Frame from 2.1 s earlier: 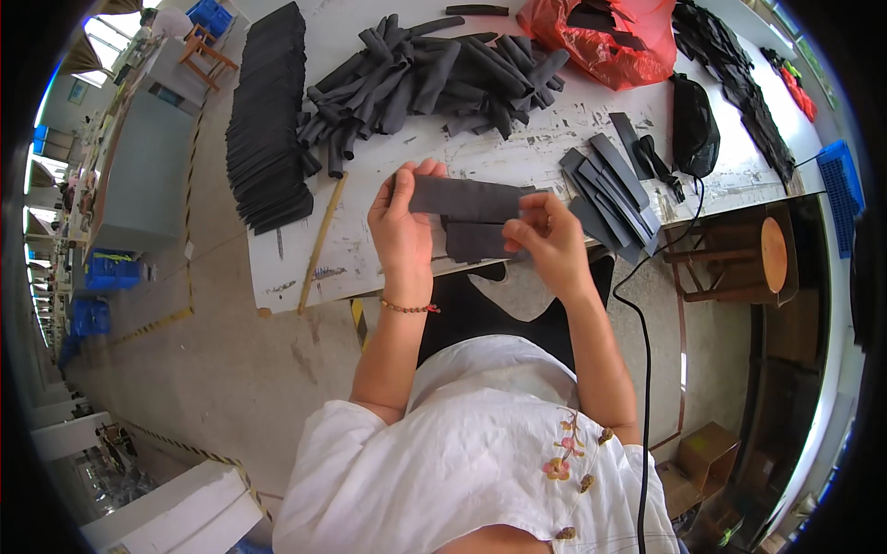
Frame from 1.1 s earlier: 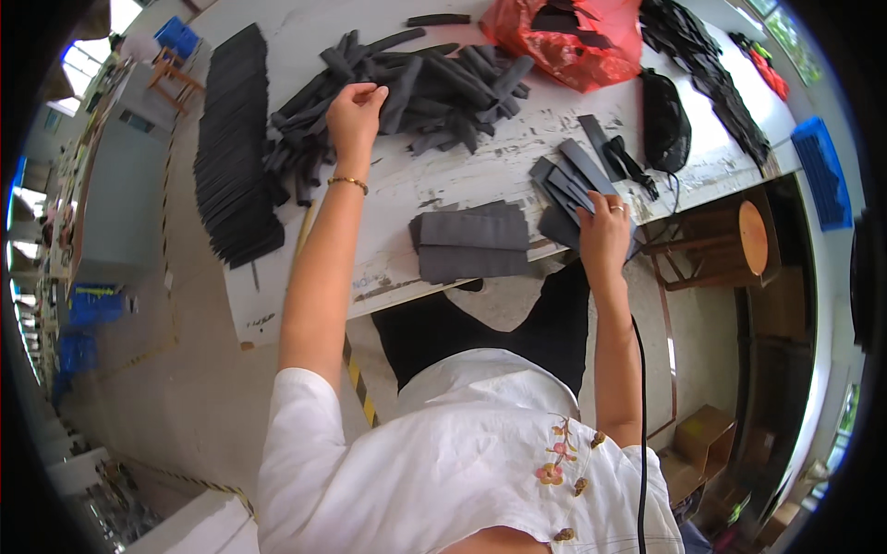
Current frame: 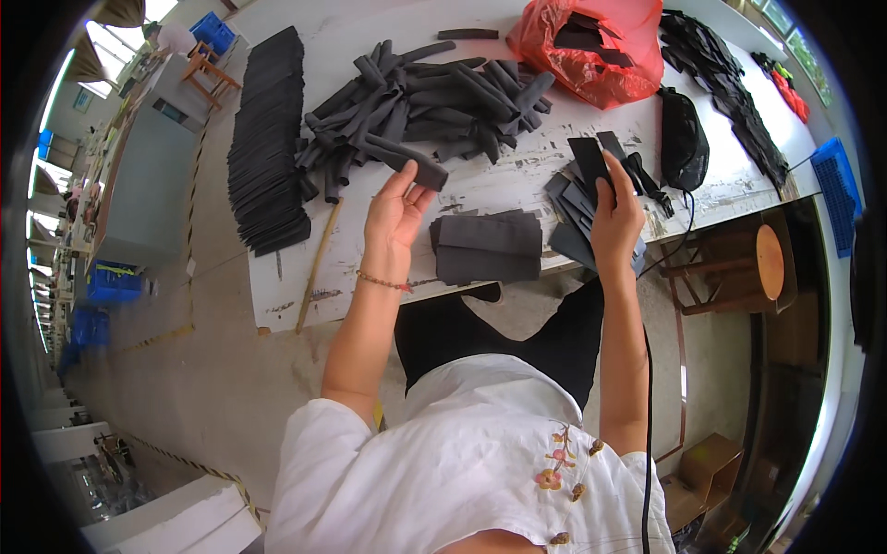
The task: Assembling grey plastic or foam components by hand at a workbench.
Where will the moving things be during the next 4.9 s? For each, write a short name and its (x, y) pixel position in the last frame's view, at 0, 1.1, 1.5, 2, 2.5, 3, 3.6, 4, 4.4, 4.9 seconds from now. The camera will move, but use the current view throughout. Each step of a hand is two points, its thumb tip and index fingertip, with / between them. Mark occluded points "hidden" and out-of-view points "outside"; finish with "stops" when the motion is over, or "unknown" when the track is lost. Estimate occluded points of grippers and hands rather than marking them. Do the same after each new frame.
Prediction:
grey fabric sleeve: (405, 161) (416, 185) (407, 187) (416, 188) (406, 190) (425, 198) (432, 208) (432, 210) (426, 207) (385, 192)
dark flat insert strip: (592, 169) (479, 204) (476, 204) (481, 207) (480, 233) hidden hidden hidden hidden hidden
left hand: (404, 161)/(415, 163) (425, 174)/(435, 167) (428, 179)/(434, 162) (443, 186)/(442, 166) (446, 183)/(463, 180) (471, 199)/(488, 195) (442, 189)/(467, 182) (443, 192)/(468, 184) (421, 187)/(452, 172) (370, 176)/(398, 162)
right hand: (601, 181)/(600, 169) (497, 221)/(492, 201) (489, 223)/(485, 193) (489, 225)/(487, 190) (481, 246)/(488, 221) (493, 247)/(494, 236) (493, 245)/(498, 236) (492, 244)/(496, 236) (492, 230)/(498, 233) (539, 207)/(532, 207)

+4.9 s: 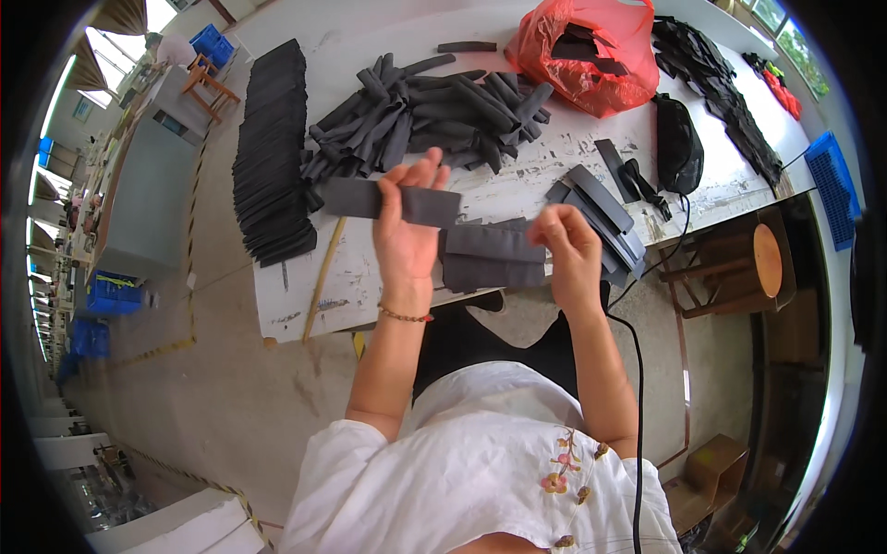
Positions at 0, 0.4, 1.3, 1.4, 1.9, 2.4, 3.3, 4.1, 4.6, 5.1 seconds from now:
grey fabric sleeve: (392, 202) (459, 211) (484, 282) stops
grey fabric sleeve: hidden hidden hidden hidden hidden (383, 140) (486, 200) (478, 214) (446, 207) (411, 197)
dark flat insert strip: hidden hidden hidden hidden hidden (581, 190) (571, 212) (551, 231) (518, 254) (508, 258)
left hand: (377, 186)/(404, 172) (422, 204)/(439, 199) (448, 265)/(441, 271) (449, 263)/(437, 264) (407, 125)/(388, 128) (373, 135)/(378, 143) (468, 218)/(472, 204) (452, 230)/(462, 215) (422, 242)/(418, 216) (416, 204)/(428, 197)
right hand: (541, 213)/(534, 214) (518, 234)/(507, 219) (532, 268)/(538, 261) (531, 265)/(544, 260) (590, 203)/(607, 191) (583, 203)/(586, 204) (527, 225)/(543, 199) (513, 216)/(527, 187) (509, 218)/(504, 209) (488, 255)/(491, 243)

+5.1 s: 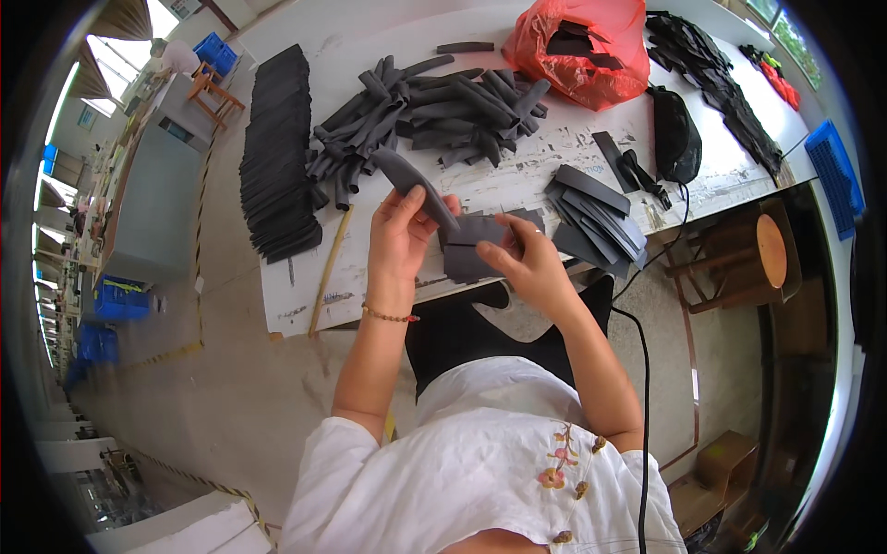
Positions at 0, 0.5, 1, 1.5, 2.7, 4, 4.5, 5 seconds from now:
grey fabric sleeve: (414, 187) (426, 196) (445, 200) (420, 203) (441, 210) (447, 216) (441, 210) (469, 235)
dark flat insert strip: (510, 245) (502, 241) (502, 225) (480, 229) hidden hidden hidden hidden
left hand: (419, 193)/(431, 187) (425, 190)/(435, 188) (446, 195)/(453, 188) (463, 196)/(464, 177) (477, 204)/(495, 204) (452, 195)/(473, 184) (435, 189)/(465, 172) (414, 207)/(423, 201)
right hand: (490, 242)/(494, 231) (489, 265)/(507, 218) (501, 242)/(507, 208) (479, 242)/(487, 190) (501, 262)/(503, 245) (509, 243)/(507, 236) (497, 215)/(498, 220) (514, 235)/(520, 232)

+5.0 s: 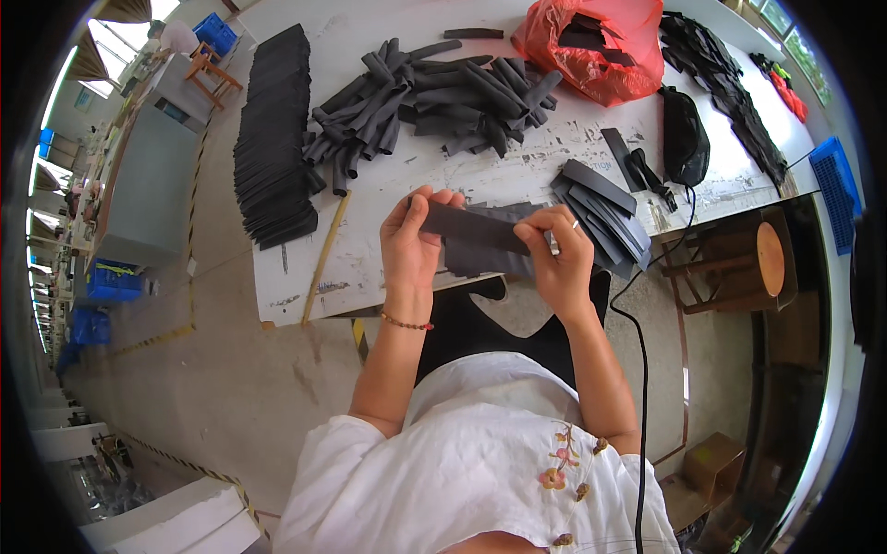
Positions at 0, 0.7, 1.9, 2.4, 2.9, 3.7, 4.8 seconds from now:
grey fabric sleeve: (475, 229) (475, 245) (496, 257) stops
grey fabric sleeve: hidden hidden hidden (447, 126) (420, 147) (438, 164) (458, 173)
dark flat insert strip: hidden hidden hidden hidden (584, 186) (524, 205) (527, 200)
left hand: (418, 197)/(427, 190) (440, 232)/(452, 233) (425, 114)/(422, 108) (446, 115)/(440, 130) (422, 148)/(430, 146) (440, 161)/(450, 157) (464, 175)/(470, 164)
right hand: (521, 231)/(529, 228) (521, 284)/(523, 273) (605, 208)/(613, 190) (596, 202)/(599, 192) (593, 211)/(594, 205) (530, 237)/(550, 223) (552, 220)/(542, 196)

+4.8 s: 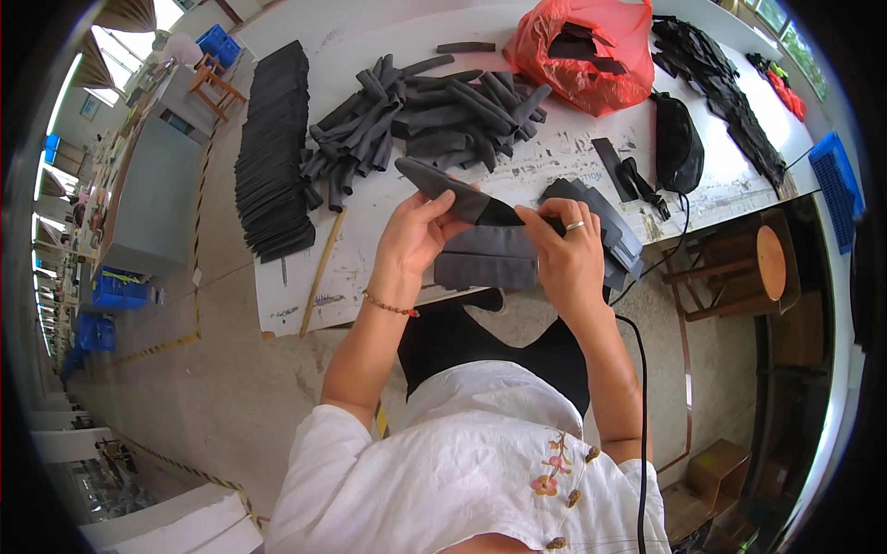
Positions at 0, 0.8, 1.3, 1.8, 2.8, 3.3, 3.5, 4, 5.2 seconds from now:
grey fabric sleeve: (443, 190) (430, 200) (448, 213) (445, 212) (455, 230) (483, 224) (488, 239) (481, 242) (481, 242)
dark flat insert strip: (509, 215) (493, 246) hidden hidden hidden hidden hidden hidden hidden
left hand: (449, 192)/(456, 180) (469, 201)/(490, 201) (458, 193)/(477, 183) (459, 194)/(480, 184) (413, 207)/(425, 196) (438, 197)/(439, 192) (419, 194)/(419, 194) (432, 140)/(433, 132) (390, 187)/(396, 183)
right hand: (534, 233)/(522, 210) (492, 267)/(497, 242) (505, 257)/(513, 245) (511, 245)/(517, 240) (507, 243)/(518, 240) (532, 217)/(531, 221) (529, 234)/(533, 234) (581, 230)/(592, 213) (587, 220)/(590, 207)

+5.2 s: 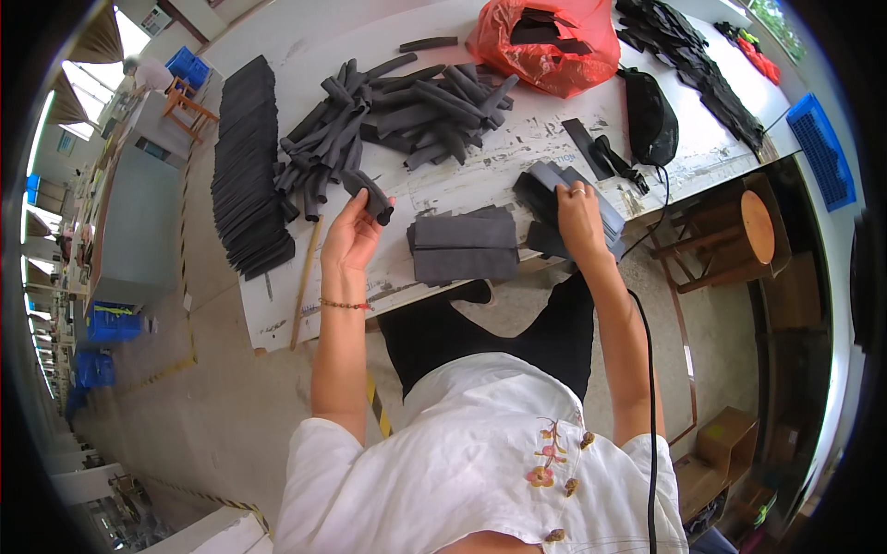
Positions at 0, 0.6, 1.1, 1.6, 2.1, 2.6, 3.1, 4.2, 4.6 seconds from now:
grey fabric sleeve: (366, 195) (352, 213) (364, 199) (389, 206) (389, 208) (395, 207) (378, 206) (405, 218) (407, 219)
dark flat insert strip: (585, 147) (573, 141) (550, 184) (542, 193) (464, 235) (446, 225) (443, 247) hidden hidden
left hand: (359, 193)/(365, 188) (352, 206)/(358, 200) (359, 194)/(371, 190) (384, 199)/(396, 191) (389, 195)/(400, 194) (401, 195)/(406, 195) (419, 202)/(424, 190) (398, 193)/(417, 177) (412, 197)/(433, 183)
right hand: (562, 202)/(563, 189) (573, 152)/(579, 152) (571, 185)/(574, 184) (548, 196)/(559, 184) (481, 258)/(479, 221) (482, 235)/(468, 215) (450, 259)/(449, 219) (482, 246)/(484, 240) (476, 244)/(480, 235)

